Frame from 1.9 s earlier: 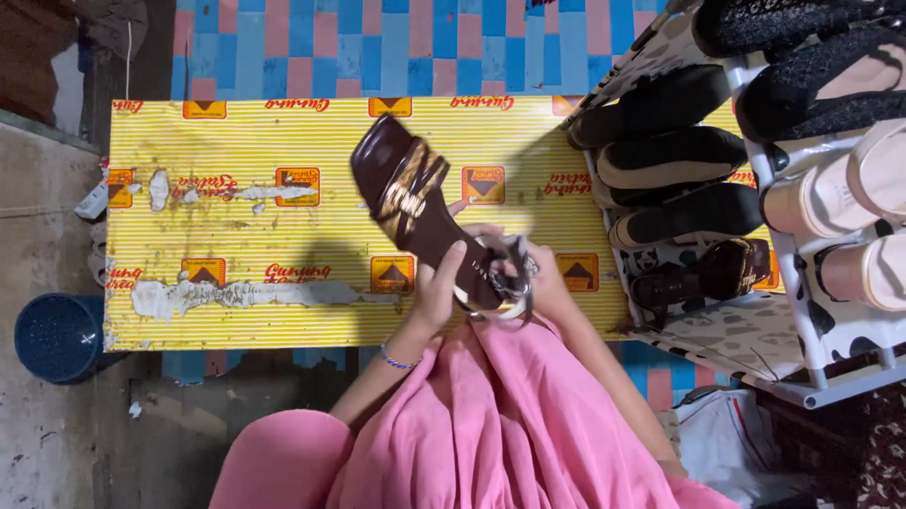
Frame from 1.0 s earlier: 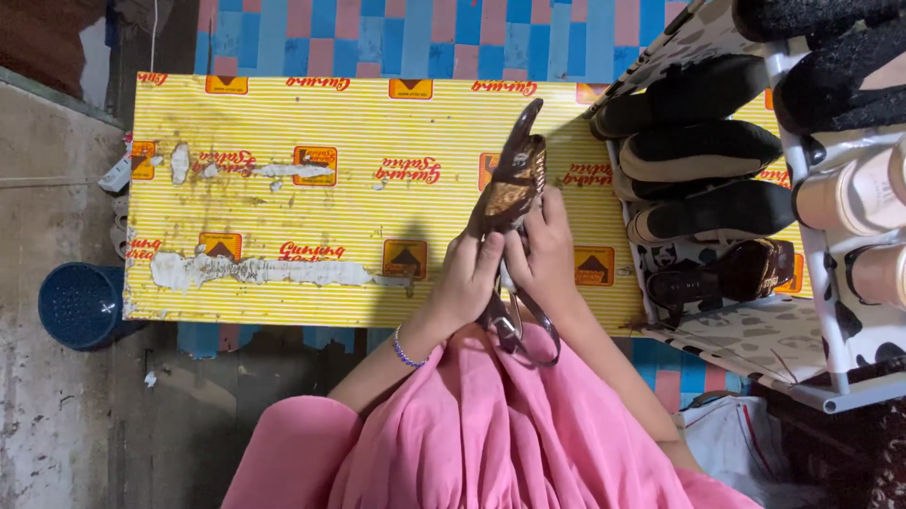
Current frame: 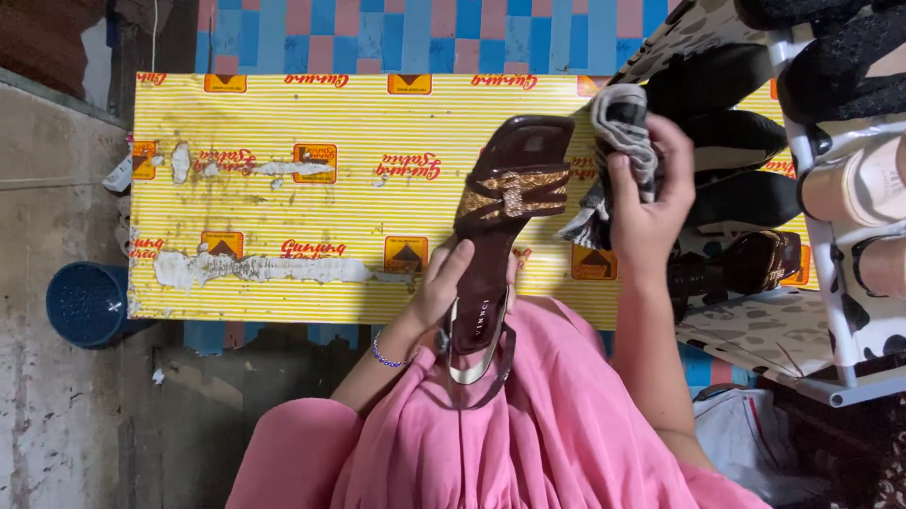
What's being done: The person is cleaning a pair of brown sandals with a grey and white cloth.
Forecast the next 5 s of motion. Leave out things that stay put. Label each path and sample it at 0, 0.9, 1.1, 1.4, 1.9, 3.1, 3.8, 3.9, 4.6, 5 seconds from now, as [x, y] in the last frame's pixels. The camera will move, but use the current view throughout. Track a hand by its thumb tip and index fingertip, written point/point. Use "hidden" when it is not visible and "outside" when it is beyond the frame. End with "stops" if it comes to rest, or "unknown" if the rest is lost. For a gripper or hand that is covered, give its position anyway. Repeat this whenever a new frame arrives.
brown sandal with gold straps: [498, 238] [518, 232] [517, 235] [504, 242] [502, 243] [494, 249] [494, 217] [465, 201] [355, 171] [379, 172]
grey and white striped cloth: [616, 163] [559, 274] [559, 277] [692, 209] [566, 191] [596, 153] [503, 267] [477, 260] [593, 206] [492, 252]
left hand: [467, 242]/[510, 261] [504, 280]/[483, 202] [504, 276]/[486, 203] [482, 261]/[506, 266] [483, 261]/[510, 247] [470, 276]/[486, 251] [472, 256]/[493, 221] [443, 250]/[466, 257] [361, 192]/[362, 161] [360, 199]/[394, 176]
right hand: [615, 154]/[638, 125] [543, 255]/[557, 234] [545, 255]/[556, 237] [696, 193]/[709, 167] [547, 218]/[554, 201] [598, 165]/[599, 137] [517, 229]/[507, 193] [493, 274]/[470, 248] [594, 225]/[586, 193] [498, 295]/[489, 249]

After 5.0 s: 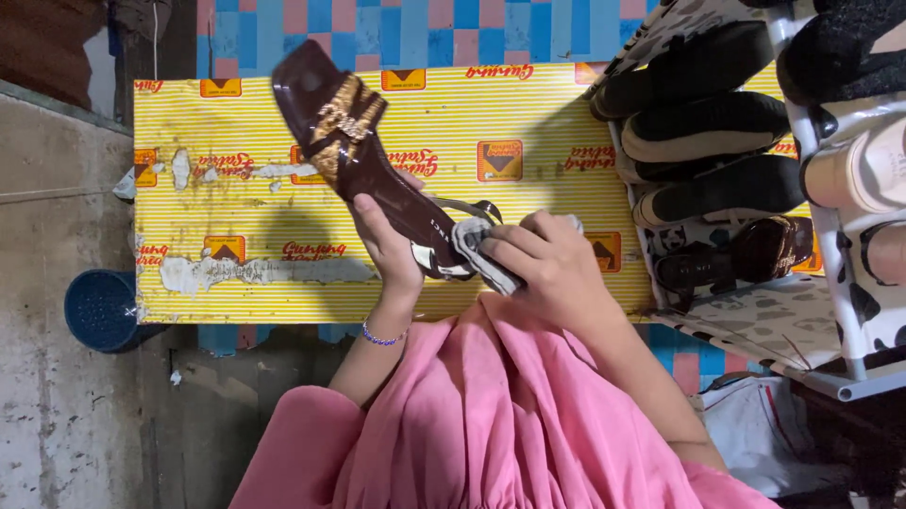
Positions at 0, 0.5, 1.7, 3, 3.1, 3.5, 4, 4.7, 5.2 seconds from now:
brown sandal with gold straps: [371, 173] [408, 195] [472, 182] [462, 165] [455, 167] [456, 187] [462, 192] [456, 213] [459, 205]
grey and white striped cloth: [488, 250] [505, 283] [491, 218] [531, 236] [515, 239] [512, 251] [527, 251] [459, 209] [457, 217]
left hand: [353, 201]/[387, 176] [371, 203]/[409, 179] [462, 195]/[467, 180] [440, 180]/[453, 189] [437, 187]/[450, 191] [460, 216]/[468, 217] [457, 201]/[454, 199] [446, 236]/[434, 215] [476, 251]/[443, 223]
right hand: [496, 293]/[485, 247] [504, 285]/[492, 254] [508, 255]/[487, 207] [501, 226]/[512, 214] [488, 230]/[499, 216] [493, 251]/[500, 242] [513, 229]/[513, 211] [452, 216]/[447, 202] [462, 214]/[459, 202]

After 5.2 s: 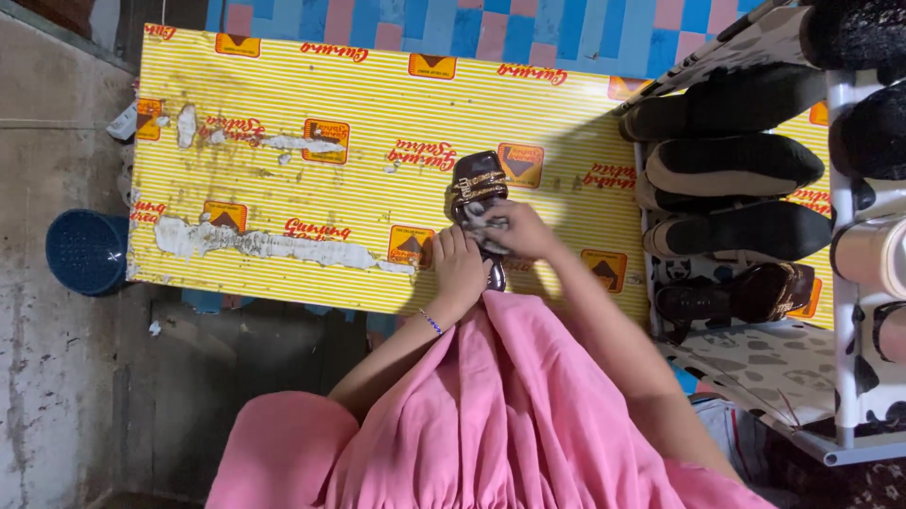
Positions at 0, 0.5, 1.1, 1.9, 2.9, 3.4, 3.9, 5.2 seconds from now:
brown sandal with gold straps: [483, 212] [472, 221] [479, 224] [483, 233] [484, 229] [494, 247] [490, 125] [574, 217]
grey and white striped cloth: [481, 226] [462, 172] [484, 155] [486, 178] [502, 170] [554, 245] [605, 214] [628, 185]
left hand: [492, 261]/[463, 227] [489, 234]/[479, 213] [489, 251]/[482, 247] [495, 259]/[486, 254] [485, 233]/[481, 235] [523, 208]/[511, 189] [448, 163]/[434, 140] [492, 331]/[506, 244]
right hand: [487, 224]/[485, 211] [455, 191]/[450, 174] [491, 165]/[490, 137] [496, 207]/[475, 185] [507, 205]/[491, 170] [560, 236]/[561, 216] [625, 205]/[630, 183] [603, 190]/[672, 155]

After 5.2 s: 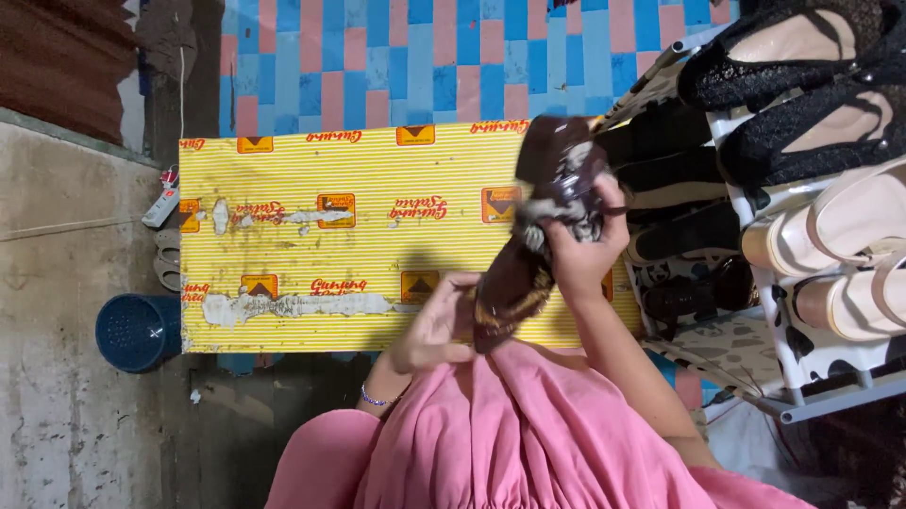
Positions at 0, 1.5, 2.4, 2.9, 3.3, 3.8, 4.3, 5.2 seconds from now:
brown sandal with gold straps: [531, 240] [458, 249] [497, 277] [445, 229] [436, 220] [395, 226] [398, 239] [423, 247]
grey and white striped cloth: [566, 209] [590, 198] [630, 234] [524, 302] [493, 296] [438, 264] [422, 300] [508, 267]
left hand: [478, 339]/[479, 271] [469, 269]/[461, 255] [493, 273]/[500, 261] [448, 240]/[453, 242] [448, 242]/[441, 231] [410, 252]/[410, 246] [395, 243]/[391, 241] [411, 249]/[404, 234]
right hand: [549, 216]/[592, 183] [598, 161]/[562, 161] [623, 268]/[610, 220] [545, 330]/[513, 308] [500, 328]/[491, 317] [458, 297]/[449, 285] [428, 317]/[431, 302] [505, 291]/[504, 262]

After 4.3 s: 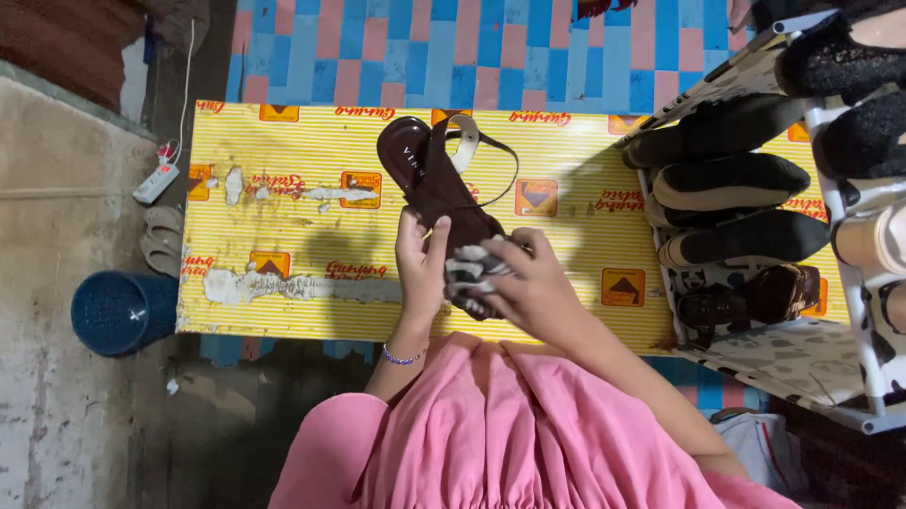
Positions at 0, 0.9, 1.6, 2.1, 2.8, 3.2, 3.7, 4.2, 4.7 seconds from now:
brown sandal with gold straps: [449, 212] [474, 224] [508, 208] [510, 219] [508, 242] [515, 280] [538, 271] [561, 303] [502, 199]
grey and white striped cloth: [477, 276] [576, 247] [577, 276] [557, 239] [683, 212] [515, 222] [578, 184] [595, 242] [526, 256]
left hand: [446, 216]/[440, 213] [464, 224]/[455, 208] [500, 213]/[484, 194] [501, 228]/[493, 214] [515, 241]/[486, 210] [520, 275]/[501, 235] [533, 286]/[522, 243] [525, 319]/[546, 290] [504, 218]/[482, 189]
right hand: [483, 294]/[487, 279] [567, 274]/[574, 241] [566, 308]/[569, 295] [555, 264]/[572, 214] [683, 215]/[715, 195] [516, 254]/[499, 228] [561, 197]/[558, 161] [584, 218]/[563, 234] [513, 257]/[539, 198]

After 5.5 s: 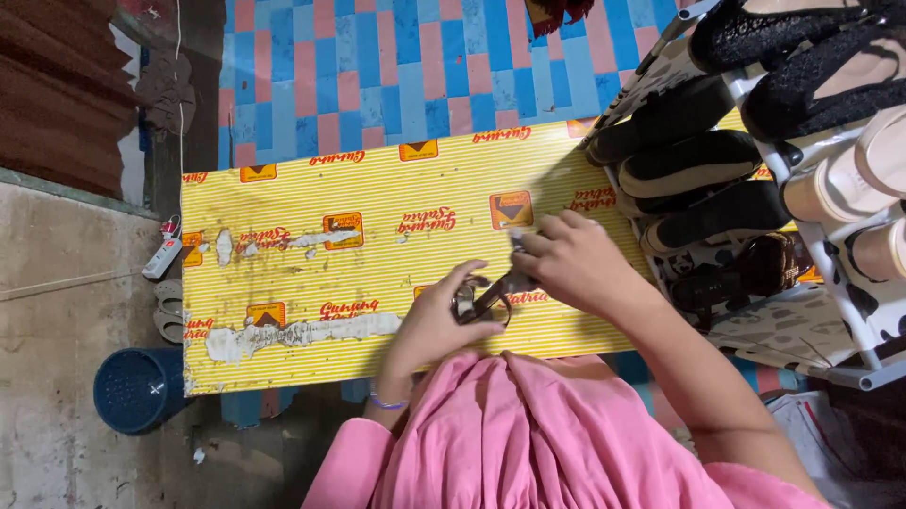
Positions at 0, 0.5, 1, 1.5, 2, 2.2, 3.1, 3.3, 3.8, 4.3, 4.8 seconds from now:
brown sandal with gold straps: [498, 287] [507, 248] [481, 245] [475, 236] [492, 236] [518, 265] [519, 262] [513, 260] [508, 230] [504, 236] [553, 257]
grey and white striped cloth: [524, 247] [482, 270] [468, 265] [511, 239] [638, 201] [555, 229] [566, 202] [581, 213] [522, 233] [502, 244] [565, 264]
left hand: [494, 319]/[478, 260] [481, 289]/[477, 275] [474, 286]/[460, 273] [473, 279]/[452, 267] [487, 280]/[466, 266] [504, 303]/[501, 276] [507, 308]/[490, 284] [509, 300]/[493, 278] [497, 293]/[479, 262] [497, 282]/[480, 269] [536, 293]/[525, 268]
right hand: [537, 272]/[527, 258] [508, 292]/[493, 268] [492, 284]/[477, 261] [503, 256]/[499, 227] [661, 211]/[678, 161] [538, 234]/[574, 172] [586, 168]/[570, 183] [597, 199]/[589, 165] [518, 250]/[575, 205] [522, 265]/[533, 239] [569, 284]/[591, 247]

